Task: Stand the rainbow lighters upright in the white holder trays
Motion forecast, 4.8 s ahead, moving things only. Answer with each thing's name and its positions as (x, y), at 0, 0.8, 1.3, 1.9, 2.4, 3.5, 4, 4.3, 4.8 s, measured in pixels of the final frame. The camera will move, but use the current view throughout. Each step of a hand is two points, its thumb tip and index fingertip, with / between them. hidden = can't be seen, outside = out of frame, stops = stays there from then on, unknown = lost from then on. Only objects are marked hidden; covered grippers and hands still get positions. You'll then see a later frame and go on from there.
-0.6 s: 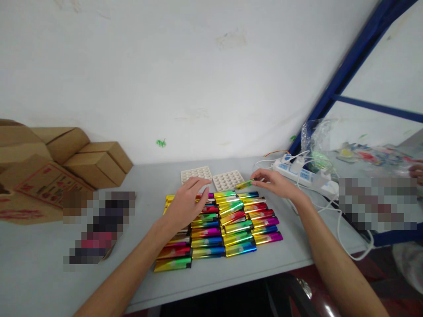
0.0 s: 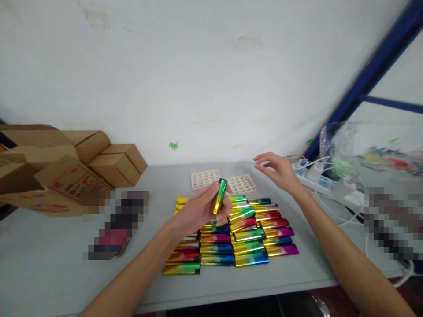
green and gold lighter: (219, 196) (210, 196) (209, 197) (208, 194) (216, 181) (247, 167) stops
left hand: (221, 184)/(231, 193) (213, 184)/(211, 207) (214, 188)/(210, 204) (213, 186)/(209, 202) (222, 172)/(228, 176) (254, 170)/(250, 164) (251, 170)/(249, 158) (263, 201)/(263, 200) (261, 197)/(266, 197)
right hand: (256, 167)/(256, 167) (253, 177)/(256, 176) (248, 195)/(243, 174) (246, 194)/(243, 170) (249, 192)/(247, 166) (246, 192)/(249, 161) (246, 192)/(249, 161) (249, 190)/(248, 161) (249, 186)/(248, 161)

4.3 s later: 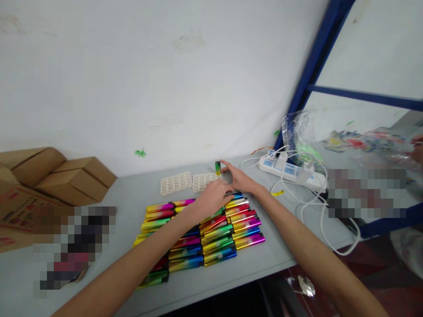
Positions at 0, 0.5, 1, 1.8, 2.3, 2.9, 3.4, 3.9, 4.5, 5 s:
blue and gold lighter: (234, 195) (231, 192) (194, 184) (183, 196) (190, 184) (215, 165) (218, 169) stops
left hand: (234, 197)/(234, 196) (231, 194)/(236, 193) (201, 185)/(206, 187) (187, 185)/(187, 201) (192, 178)/(199, 176) (220, 167)/(216, 165) (224, 169)/(219, 168) (222, 171)/(214, 167) (239, 202)/(240, 196) (237, 198)/(239, 199)

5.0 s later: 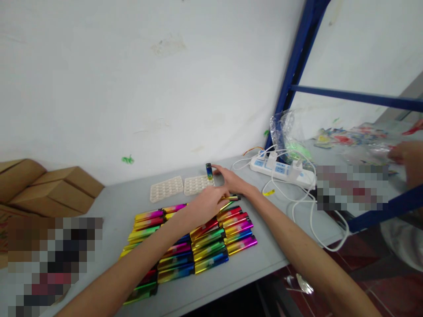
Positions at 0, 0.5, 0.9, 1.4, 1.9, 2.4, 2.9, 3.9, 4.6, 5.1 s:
silver and gold lighter: (228, 200) (199, 194) (182, 199) (187, 200) (184, 198) (197, 180) (210, 175) stops
green and gold lighter: (230, 205) (230, 205) (230, 205) (230, 205) (230, 205) (230, 205) (230, 205) (230, 202) (215, 195) (190, 201)
left hand: (228, 201)/(230, 202) (204, 194)/(208, 189) (184, 184)/(185, 205) (191, 188)/(192, 203) (185, 182)/(191, 201) (200, 175)/(203, 175) (211, 177)/(210, 172) (229, 203)/(226, 201) (221, 198)/(219, 193) (190, 186)/(193, 211)

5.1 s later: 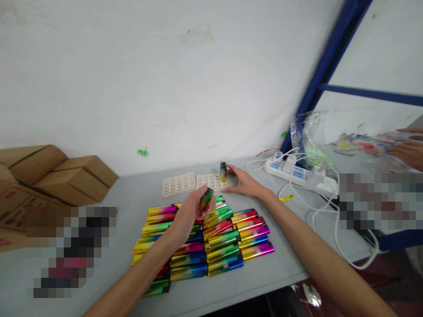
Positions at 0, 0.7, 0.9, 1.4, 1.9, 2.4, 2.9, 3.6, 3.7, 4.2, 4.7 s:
green and gold lighter: (206, 199) (204, 199) (202, 199) (212, 180) (221, 174) stops
red and gold lighter: (245, 216) (245, 216) (245, 216) (245, 216) (245, 216) (245, 216) (245, 216) (244, 207) (245, 207) (225, 187) (206, 195)
left hand: (208, 183)/(209, 209) (209, 189)/(208, 205) (207, 188)/(206, 206) (219, 174)/(223, 173) (227, 176)/(222, 172) (231, 177)/(222, 176) (231, 180)/(221, 174) (246, 212)/(248, 209) (247, 209)/(249, 208) (234, 187)/(231, 187) (219, 189)/(206, 207)

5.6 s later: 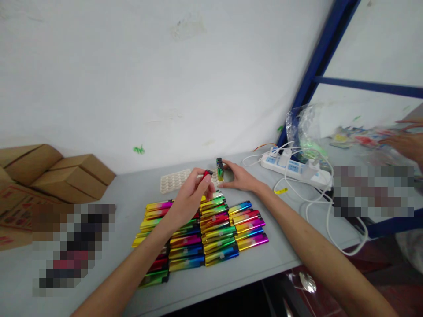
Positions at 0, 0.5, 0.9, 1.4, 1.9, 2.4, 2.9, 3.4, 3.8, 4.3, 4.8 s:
red and gold lighter: (205, 178) (219, 171) (222, 174) stops
blue and gold lighter: (240, 208) (240, 208) (240, 208) (240, 208) (240, 208) (240, 208) (240, 208) (243, 203) (241, 186) (204, 188) (204, 189)
left hand: (213, 178)/(212, 182) (224, 175)/(222, 172) (226, 174)/(222, 169) (225, 177)/(223, 173) (198, 193)/(199, 189) (90, 248)/(91, 234) (222, 223)/(229, 216) (240, 208)/(241, 204) (244, 192)/(246, 187) (208, 176)/(209, 193) (208, 177)/(207, 196)

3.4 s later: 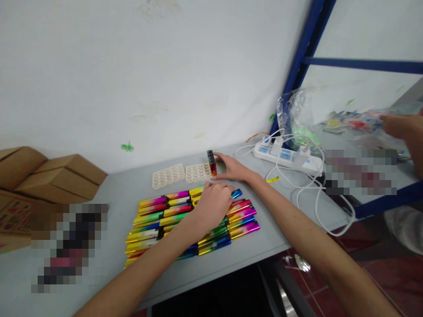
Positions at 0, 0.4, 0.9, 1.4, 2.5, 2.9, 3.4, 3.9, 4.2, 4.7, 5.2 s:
blue and gold lighter: (235, 195) (231, 178) (191, 182) (192, 183) (199, 164) (200, 156) (205, 159) stops
red and gold lighter: (240, 206) (240, 206) (240, 206) (240, 206) (240, 206) (240, 206) (240, 206) (240, 206) (241, 204) (211, 178) (184, 185)
left hand: (232, 199)/(233, 195) (234, 183)/(235, 178) (194, 169)/(197, 187) (195, 170)/(196, 190) (204, 161)/(205, 159) (207, 154)/(201, 153) (209, 158)/(207, 156) (223, 189)/(222, 186) (245, 208)/(241, 206) (219, 181)/(214, 178) (196, 179)/(189, 196)

